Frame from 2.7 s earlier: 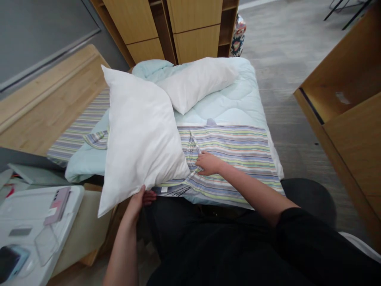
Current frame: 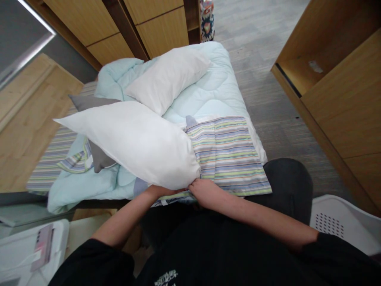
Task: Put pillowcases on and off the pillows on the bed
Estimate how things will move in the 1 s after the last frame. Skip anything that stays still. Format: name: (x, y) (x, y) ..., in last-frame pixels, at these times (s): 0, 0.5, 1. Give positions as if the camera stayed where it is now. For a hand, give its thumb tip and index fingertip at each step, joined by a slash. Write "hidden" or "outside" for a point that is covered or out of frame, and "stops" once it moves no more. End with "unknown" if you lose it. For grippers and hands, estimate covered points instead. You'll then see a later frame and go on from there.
striped pillowcase: (227, 156) (226, 157) (236, 161)
right hand: (195, 193)/(192, 191) (171, 208)/(173, 208) (200, 189)/(202, 189)

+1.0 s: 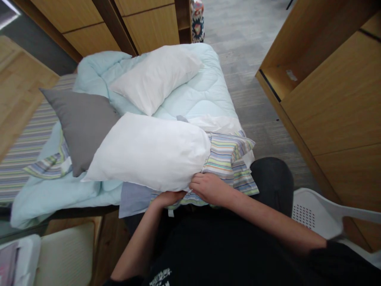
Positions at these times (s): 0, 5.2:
striped pillowcase: (227, 161) (230, 169)
right hand: (193, 191)/(195, 191) (219, 176)/(214, 158)

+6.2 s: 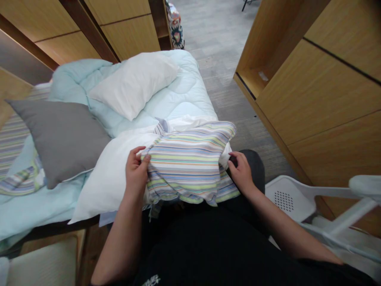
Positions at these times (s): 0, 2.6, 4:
white pillow: (128, 171) (148, 168) (160, 184)
striped pillowcase: (189, 163) (205, 155) (217, 157)
left hand: (152, 155)/(147, 147) (101, 191)/(103, 188) (137, 166)/(126, 160)
right hand: (226, 161)/(225, 154) (203, 183)/(202, 177) (171, 142)/(172, 139)

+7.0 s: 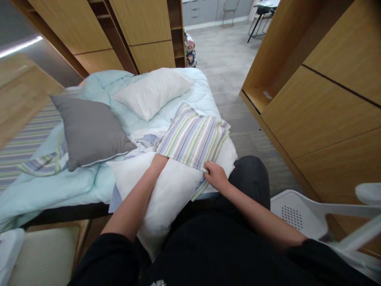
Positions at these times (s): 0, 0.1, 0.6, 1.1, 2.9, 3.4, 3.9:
white pillow: (168, 181) (170, 179) (172, 177) (167, 173) (155, 164) (150, 175) (160, 187)
striped pillowcase: (193, 139) (193, 138) (193, 139) (197, 138) (213, 153) (195, 153) (195, 155)
left hand: (172, 152)/(170, 151) (172, 154)/(170, 153) (168, 157)/(167, 155) (184, 185)/(185, 182) unknown
right hand: (207, 171)/(205, 172) (208, 171)/(207, 171) (206, 172)/(205, 172) (208, 172)/(209, 171) (168, 223)/(169, 223) (180, 193)/(182, 190) (182, 198)/(187, 200)

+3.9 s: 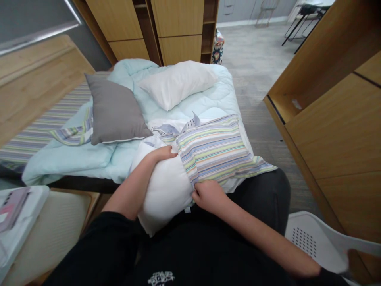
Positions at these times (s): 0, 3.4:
white pillow: (173, 176) (183, 179)
striped pillowcase: (214, 151) (199, 146)
left hand: (181, 152)/(175, 149) (178, 163)/(177, 157)
right hand: (195, 192)/(198, 195) (214, 180)/(219, 169)

